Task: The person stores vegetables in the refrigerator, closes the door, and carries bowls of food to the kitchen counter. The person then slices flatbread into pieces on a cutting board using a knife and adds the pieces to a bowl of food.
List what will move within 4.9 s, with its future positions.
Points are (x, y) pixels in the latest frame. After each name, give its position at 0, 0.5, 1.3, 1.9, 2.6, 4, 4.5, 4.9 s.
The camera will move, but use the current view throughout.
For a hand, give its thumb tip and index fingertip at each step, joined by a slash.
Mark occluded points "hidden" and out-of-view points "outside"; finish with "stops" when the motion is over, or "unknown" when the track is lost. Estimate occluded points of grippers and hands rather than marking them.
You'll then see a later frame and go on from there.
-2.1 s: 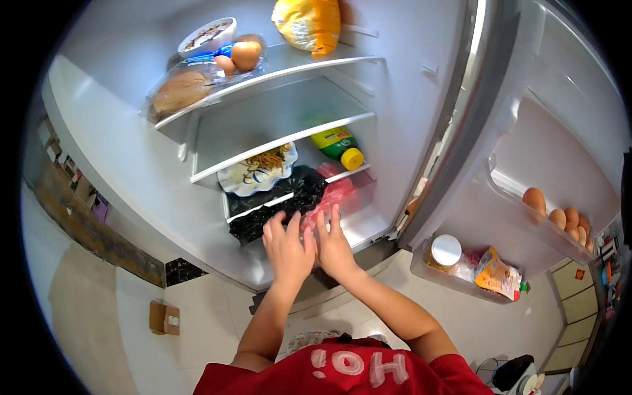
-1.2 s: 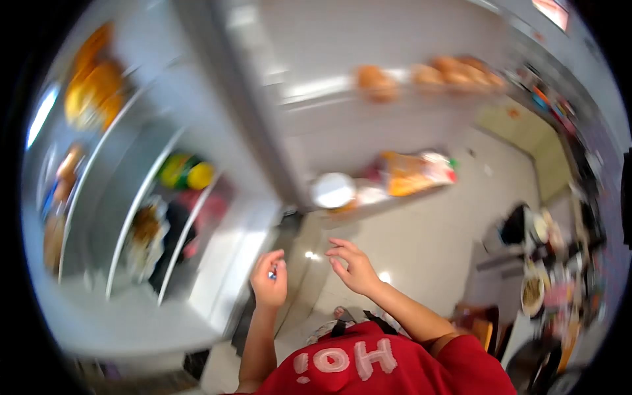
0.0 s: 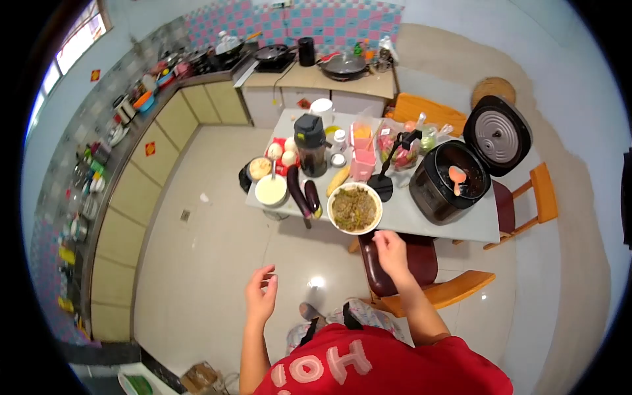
clear plastic produce bag: (431, 139) (431, 139) (420, 148) (426, 101) (332, 163) (323, 354) outside outside
lettuce with blue band: (429, 142) (429, 142) (418, 149) (425, 105) (338, 173) (333, 348) outside outside
left hand: (275, 278)/(273, 268) (317, 192)/(319, 187) (397, 123)/(399, 122) (386, 123)/(389, 123) (316, 164)/(308, 146) (307, 363)/(316, 360) outside outside
right hand: (378, 235)/(378, 236) (446, 147)/(442, 147) (425, 144)/(428, 147) (429, 99)/(433, 102) (334, 150)/(342, 146) (345, 352)/(337, 354) outside outside

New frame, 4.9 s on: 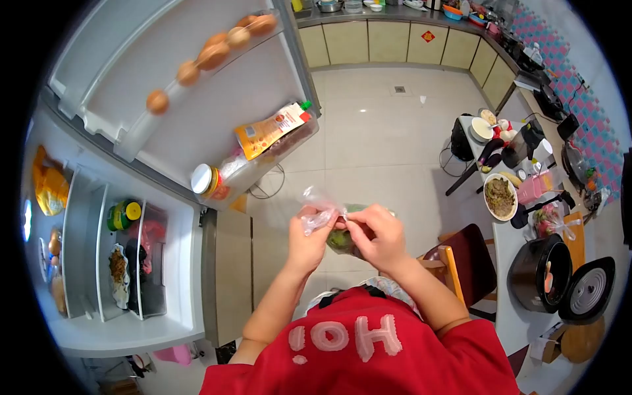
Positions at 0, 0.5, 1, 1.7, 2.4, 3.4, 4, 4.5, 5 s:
clear plastic produce bag: (334, 223) (356, 204) (362, 210) (358, 223) (360, 220) (355, 219) (352, 209) (353, 218) (353, 219)
lettuce with blue band: (344, 235) (371, 222) (370, 227) (365, 245) (368, 239) (361, 239) stops
left hand: (335, 214)/(334, 210) (350, 192)/(350, 188) (361, 196)/(361, 191) (355, 214)/(356, 212) (355, 206)/(356, 205) (350, 207)/(349, 206) (352, 203)/(351, 200) (354, 205)/(353, 204) (350, 210)/(357, 204)
right hand: (356, 223)/(356, 219) (372, 199)/(371, 191) (372, 200)/(376, 199) (363, 217)/(372, 212) (369, 209)/(367, 207) (369, 210)/(366, 208) (359, 209)/(366, 206) (365, 207)/(366, 211) (371, 200)/(368, 202)

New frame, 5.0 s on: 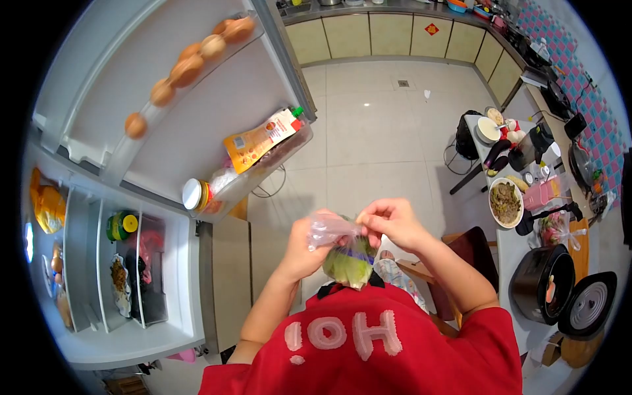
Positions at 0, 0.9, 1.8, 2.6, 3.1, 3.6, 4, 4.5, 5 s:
clear plastic produce bag: (344, 245) (354, 232) (333, 220) (341, 225) (323, 217) (263, 253) (215, 287) (191, 285) (181, 281)
lettuce with blue band: (350, 262) (357, 239) (327, 226) (332, 224) (297, 227) (229, 247) (197, 260) (176, 268) (143, 258)
left hand: (341, 236)/(347, 230) (334, 233)/(340, 228) (322, 225)/(303, 210) (332, 230)/(314, 212) (290, 247)/(274, 232) (212, 273)/(194, 261) (178, 280)/(170, 270) (162, 289)/(162, 276) (133, 274)/(124, 273)
right hand: (363, 223)/(361, 224) (378, 207)/(378, 201) (347, 197)/(340, 196) (355, 199)/(352, 192) (350, 196)/(346, 192) (285, 205)/(280, 208) (218, 287)/(210, 265) (192, 277)/(178, 259) (188, 260)/(175, 254)

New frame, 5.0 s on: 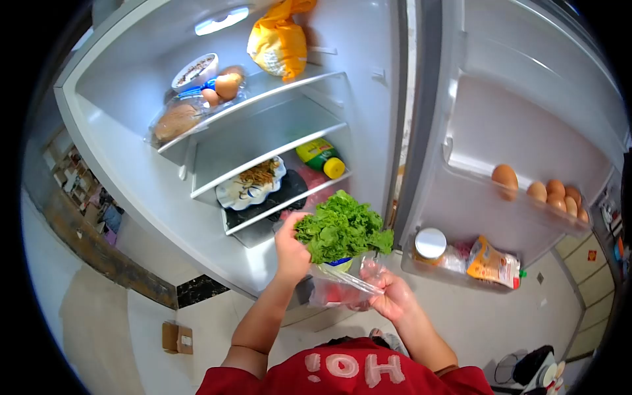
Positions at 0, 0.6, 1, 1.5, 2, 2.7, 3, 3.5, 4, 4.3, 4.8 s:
clear plastic produce bag: (346, 284) (346, 253) (354, 260) (342, 252) (322, 240) (325, 256) (332, 255) (331, 261) (332, 265) (358, 255) (416, 256)
lettuce with blue band: (342, 231) (289, 119) (296, 108) (293, 113) stops
red tomato: hidden hidden (355, 269) (344, 254) (308, 251) (314, 267) (319, 274) (327, 272) (337, 269) (414, 273) (477, 144)
orange-red tomato: hidden hidden hidden hidden hidden (332, 261) (336, 263) (344, 266) (352, 268) (403, 251) (501, 137)
left hand: (321, 233)/(312, 218) (263, 126)/(273, 123) (278, 111)/(283, 115) (302, 243)/(301, 227) (286, 253)/(282, 241) (288, 246)/(287, 238) (296, 257)/(300, 247) (313, 268)/(303, 246) (301, 266)/(304, 239) (329, 251)/(338, 222) (376, 241)/(388, 207)
right hand: (378, 284)/(368, 263) (375, 251)/(367, 232) (373, 250)/(365, 232) (361, 226)/(353, 210) (355, 217)/(346, 203) (363, 240)/(379, 221) (322, 273)/(323, 265) (321, 287)/(323, 272) (331, 285)/(334, 265) (434, 293)/(399, 249) (475, 167)/(497, 130)

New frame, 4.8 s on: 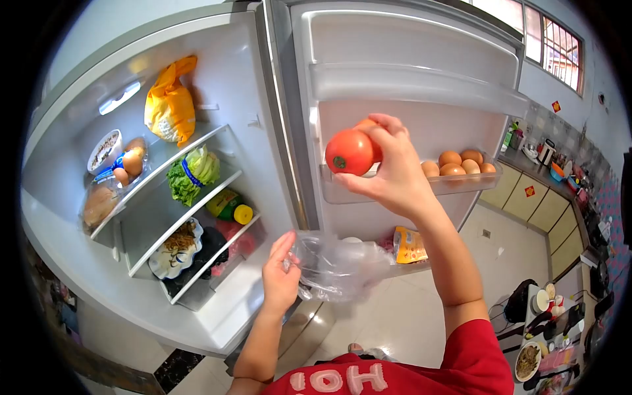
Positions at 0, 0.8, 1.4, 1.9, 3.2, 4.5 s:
clear plastic produce bag: (336, 267) (264, 269) (246, 314) (243, 296) (242, 289) (254, 301)
lettuce with blue band: (193, 174) (193, 174) (193, 174) (217, 232) (225, 286) (252, 313)
red tomato: (350, 153) (353, 173) stops
orange-red tomato: (371, 138) (383, 158) stops
left hand: (295, 267)/(294, 234) (233, 272)/(213, 241) (218, 315)/(221, 310) (197, 291)/(212, 282) (227, 300)/(214, 286) (228, 276)/(222, 260)
right hand: (349, 175)/(362, 135) (246, 224)/(242, 212) (204, 180)/(199, 152) (236, 254)/(239, 232) (256, 278)/(255, 289) (245, 294)/(241, 290)

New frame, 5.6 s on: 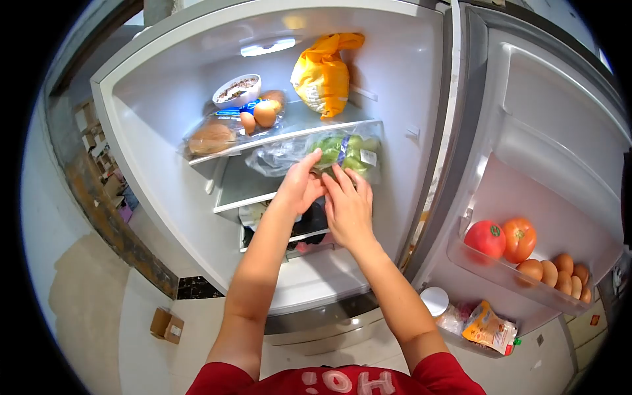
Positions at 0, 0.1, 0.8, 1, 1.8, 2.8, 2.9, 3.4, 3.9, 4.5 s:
refrigerator door: (523, 202) (523, 202) (523, 202) (523, 202) (523, 202) (523, 202) (523, 202) (523, 202) (523, 202) (495, 309)
orange sauce pouch: (491, 329) (491, 329) (491, 329) (491, 329) (491, 329) (491, 329) (491, 329) (492, 331) (481, 355) (431, 386)
left hand: (315, 152)/(328, 157) (311, 168)/(316, 169) (279, 312)/(282, 309) (285, 316)/(287, 312) (270, 282)/(272, 282) (287, 285)/(283, 284) (301, 294)/(298, 294) (433, 368)/(435, 364) (431, 360)/(438, 353) (393, 366)/(393, 362)
right hand: (330, 199)/(327, 179) (323, 185)/(327, 169) (353, 332)/(349, 326) (357, 355)/(354, 349) (350, 367)/(347, 362) (361, 363)/(358, 358) (392, 364)/(391, 357) (463, 358)/(484, 340) (449, 379)/(471, 362) outside

